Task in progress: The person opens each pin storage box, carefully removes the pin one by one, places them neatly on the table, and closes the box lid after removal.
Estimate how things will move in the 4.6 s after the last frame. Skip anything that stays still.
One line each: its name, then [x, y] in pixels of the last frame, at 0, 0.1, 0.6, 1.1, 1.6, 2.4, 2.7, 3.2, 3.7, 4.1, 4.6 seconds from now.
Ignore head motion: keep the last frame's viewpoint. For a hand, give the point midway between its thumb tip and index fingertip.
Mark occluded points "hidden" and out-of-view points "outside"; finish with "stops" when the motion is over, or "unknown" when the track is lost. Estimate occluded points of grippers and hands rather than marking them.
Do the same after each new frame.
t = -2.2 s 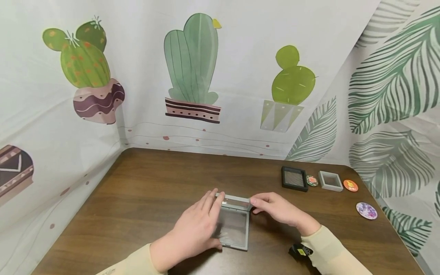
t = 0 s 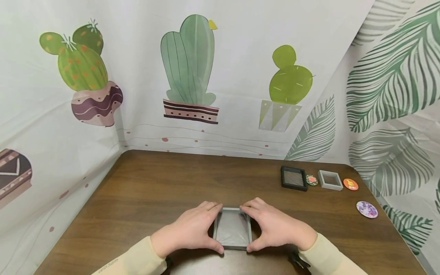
large gray pin storage box: [232, 228] [232, 228] [232, 228] [232, 228] [232, 228] [247, 227] [265, 225] [304, 215] [331, 210] [340, 208] [343, 206]
right hand: [238, 225] [238, 226] [237, 227] [237, 227] [237, 227] [249, 225] [266, 223] [305, 214] [332, 211] [342, 209] [346, 206]

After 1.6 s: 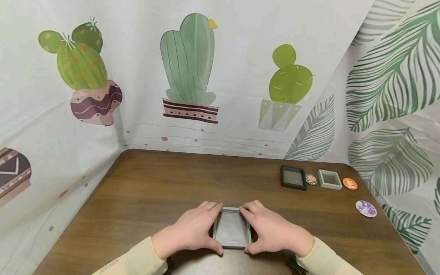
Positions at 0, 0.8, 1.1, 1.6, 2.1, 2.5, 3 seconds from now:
large gray pin storage box: [232, 227] [246, 227] [264, 225] [303, 214] [330, 210] [339, 208] [342, 206]
left hand: [218, 225] [233, 217] [248, 220] [277, 220] [296, 219] stops
right hand: [236, 226] [249, 224] [266, 222] [304, 214] [331, 211] [342, 208] [345, 206]

